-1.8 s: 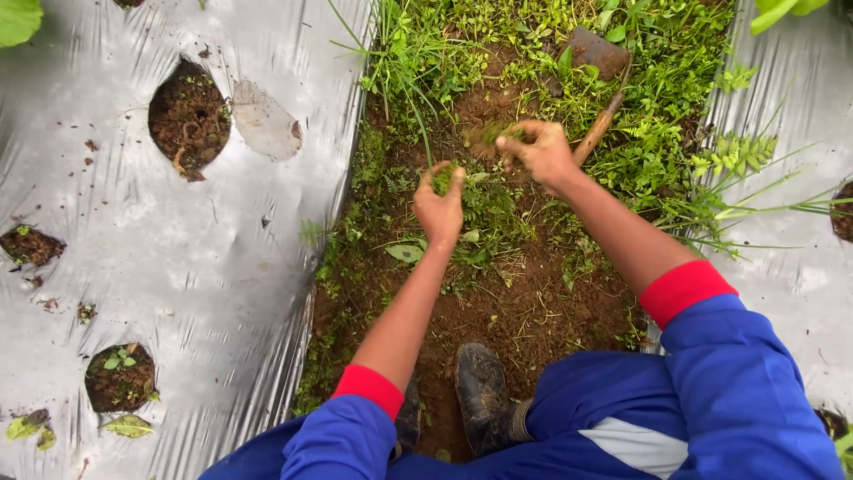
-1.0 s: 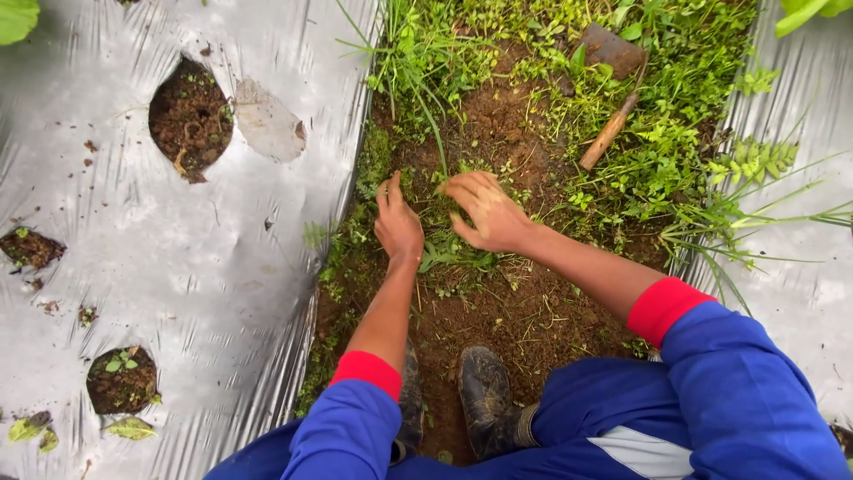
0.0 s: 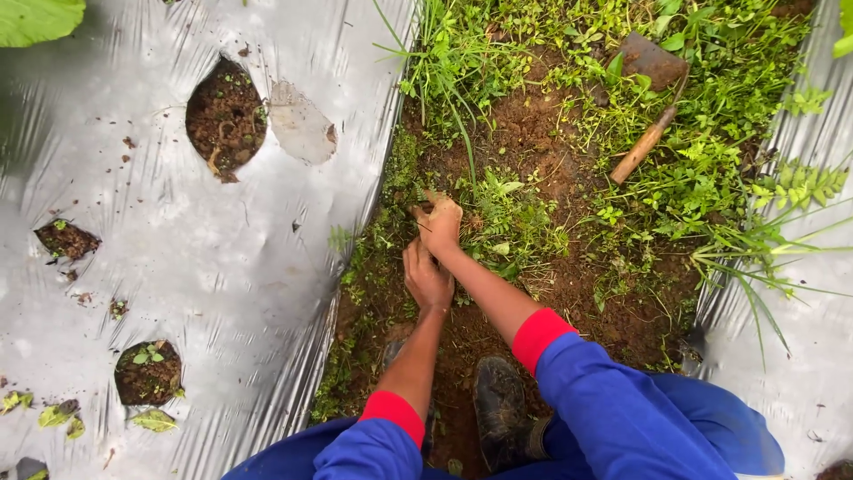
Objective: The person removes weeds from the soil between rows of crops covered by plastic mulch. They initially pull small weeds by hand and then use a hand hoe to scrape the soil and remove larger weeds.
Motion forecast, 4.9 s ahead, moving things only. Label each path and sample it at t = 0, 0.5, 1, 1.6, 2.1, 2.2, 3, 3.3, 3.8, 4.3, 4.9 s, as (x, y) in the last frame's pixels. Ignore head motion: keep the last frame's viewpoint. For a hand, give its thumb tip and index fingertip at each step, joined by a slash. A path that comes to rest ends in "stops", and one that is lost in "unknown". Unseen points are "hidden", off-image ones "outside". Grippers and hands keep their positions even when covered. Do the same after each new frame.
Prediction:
left hand: (442, 256)/(428, 240) (447, 246)/(429, 230) (517, 249)/(473, 190) (507, 286)/(490, 192) (506, 277)/(490, 187) (502, 275)/(489, 186) (498, 272)/(486, 183) (499, 270)/(484, 181) (500, 276)/(487, 189) (502, 289)/(490, 195) (537, 171)/(515, 139)
right hand: (414, 205)/(425, 192) (424, 198)/(421, 193) (475, 207)/(483, 207) (480, 121)/(488, 130) (497, 109)/(532, 53) (500, 90)/(519, 30) (510, 79)/(518, 57) (498, 62)/(486, 30) (539, 163)/(532, 146) (611, 135)/(633, 126) (649, 107)/(642, 125)

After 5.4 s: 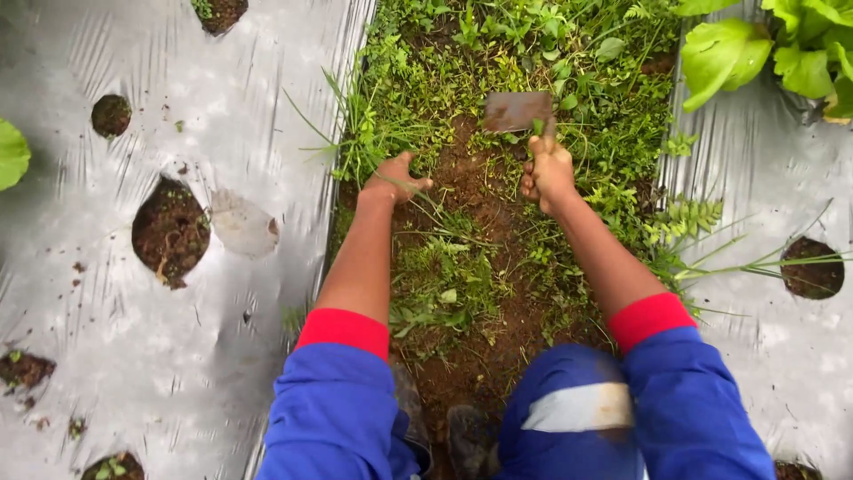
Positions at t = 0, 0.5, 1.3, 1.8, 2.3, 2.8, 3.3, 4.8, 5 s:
hand hoe with wooden handle: (549, 129) (494, 123) (498, 120) (488, 90) (499, 74) (466, 147) (452, 159) (464, 163) (479, 145)
left hand: (435, 181)/(411, 158) (429, 173)/(412, 134) (419, 184)/(417, 182) (415, 188)/(414, 189) (412, 187)/(413, 190) (410, 190)/(413, 191) (406, 203)/(408, 207) (415, 202)/(416, 190) (417, 204)/(416, 191)
right hand: (536, 131)/(532, 144) (486, 124)/(480, 138) (492, 115)/(476, 134) (484, 87)/(467, 107) (493, 65)/(475, 89) (455, 150)/(454, 174) (438, 161)/(441, 186) (452, 172)/(449, 196) (472, 141)/(460, 167)

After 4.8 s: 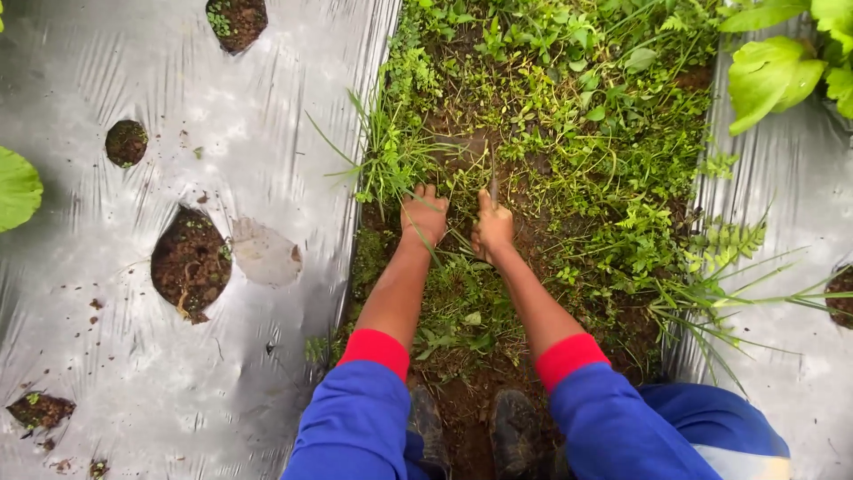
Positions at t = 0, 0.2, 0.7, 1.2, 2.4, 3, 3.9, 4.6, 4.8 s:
hand hoe with wooden handle: (493, 181) (512, 165) (493, 171) (478, 139) (487, 284) (546, 177) (485, 304) (568, 250) (545, 244)
left hand: (440, 219)/(441, 207) (442, 221)/(441, 208) (445, 224)/(442, 204) (444, 224)/(439, 205) (441, 197)/(436, 170) (460, 217)/(442, 206) (446, 219)/(443, 206) (397, 132)/(401, 110) (324, 67)/(319, 41)
right hand: (482, 192)/(479, 216) (508, 163)/(494, 190) (480, 177)/(475, 201) (466, 139)/(464, 166) (479, 317)/(489, 334) (543, 173)/(522, 198) (479, 333)/(494, 332) (556, 249)/(577, 248) (517, 213)/(533, 204)

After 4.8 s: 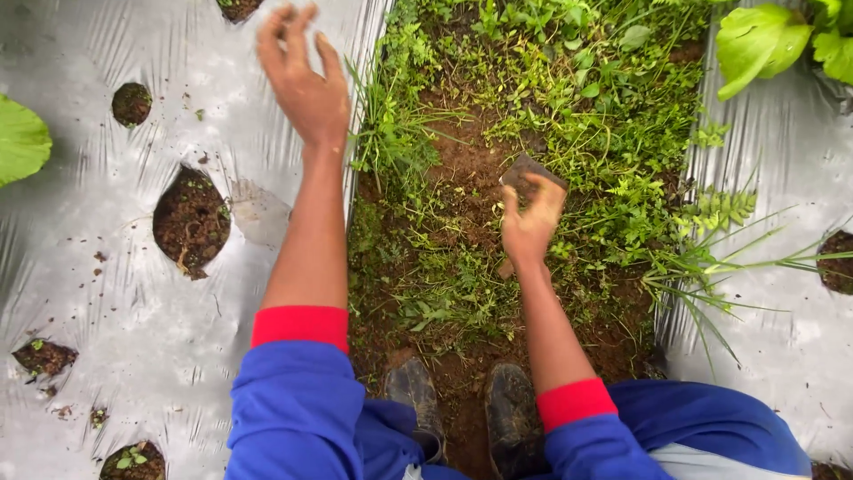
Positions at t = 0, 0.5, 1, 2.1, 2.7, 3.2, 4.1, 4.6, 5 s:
hand hoe with wooden handle: (536, 193) (536, 193) (536, 193) (536, 193) (536, 193) (536, 193) (555, 210) (485, 125) (446, 143)
tuft of long grass: (392, 136) (392, 136) (392, 136) (390, 112) (362, 137) (396, 158) (419, 151) (400, 148) (402, 159)
left hand: (318, 35)/(312, 7) (343, 95)/(309, 60) (351, 95)/(308, 57) (333, 88)/(310, 63) (314, 107)/(311, 65) (388, 148)/(374, 130) (423, 150)/(418, 149) (421, 149)/(421, 163) (412, 147)/(410, 172)
right hand: (508, 184)/(524, 176) (429, 153)/(422, 138) (440, 165)/(429, 161) (374, 117)/(381, 111) (360, 120)/(346, 75) (398, 174)/(390, 140) (540, 219)/(546, 218) (472, 130)/(475, 146) (436, 153)/(440, 162)

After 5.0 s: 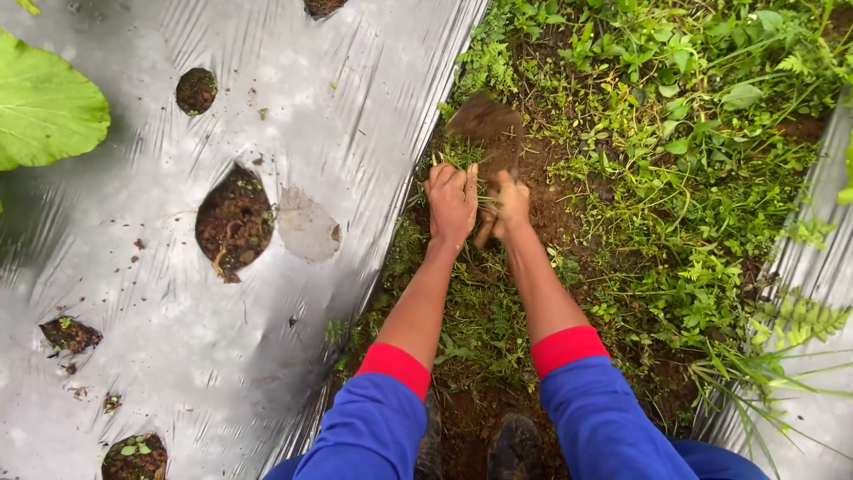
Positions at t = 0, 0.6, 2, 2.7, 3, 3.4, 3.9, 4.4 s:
hand hoe with wooden handle: (513, 171) (492, 184) (509, 192) (589, 178) (607, 228) stops
tuft of long grass: (467, 184) (454, 177) (466, 197) (520, 249) (520, 297) (520, 344) stops
left hand: (475, 167)/(467, 191) (467, 173)/(466, 198) (484, 196)/(474, 216) (542, 261)/(522, 271) (520, 331)/(530, 300) (527, 379)/(528, 351) (506, 362)/(513, 330) (457, 239)/(460, 236)
right hand: (496, 174)/(498, 183) (476, 190)/(479, 201) (499, 199)/(501, 209) (570, 185)/(572, 193) (580, 197)/(618, 187) (422, 194)/(449, 188) (460, 215)/(451, 200) (502, 262)/(496, 251)

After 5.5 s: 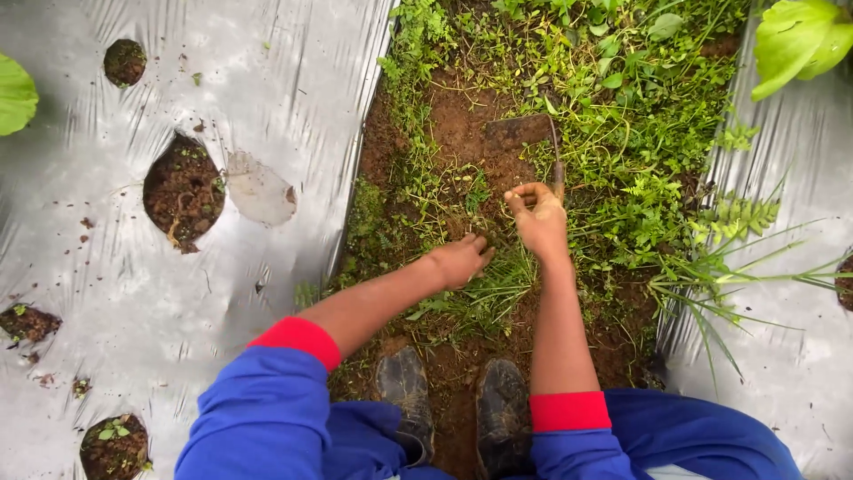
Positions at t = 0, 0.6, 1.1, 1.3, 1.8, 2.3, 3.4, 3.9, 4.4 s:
left hand: (479, 280)/(487, 256) (369, 119)/(359, 78) (379, 125)/(359, 74) (379, 126)/(359, 74) (382, 125)/(361, 74) (384, 128)/(362, 74) (379, 112)/(363, 72) (383, 114)/(363, 73) (384, 118)/(363, 74)
right hand: (508, 196)/(513, 196) (401, 186)/(402, 159) (399, 167)/(411, 160) (381, 175)/(405, 149) (419, 164)/(435, 146) (438, 169)/(460, 132) (430, 151)/(415, 80) (436, 159)/(425, 175) (401, 148)/(405, 142)

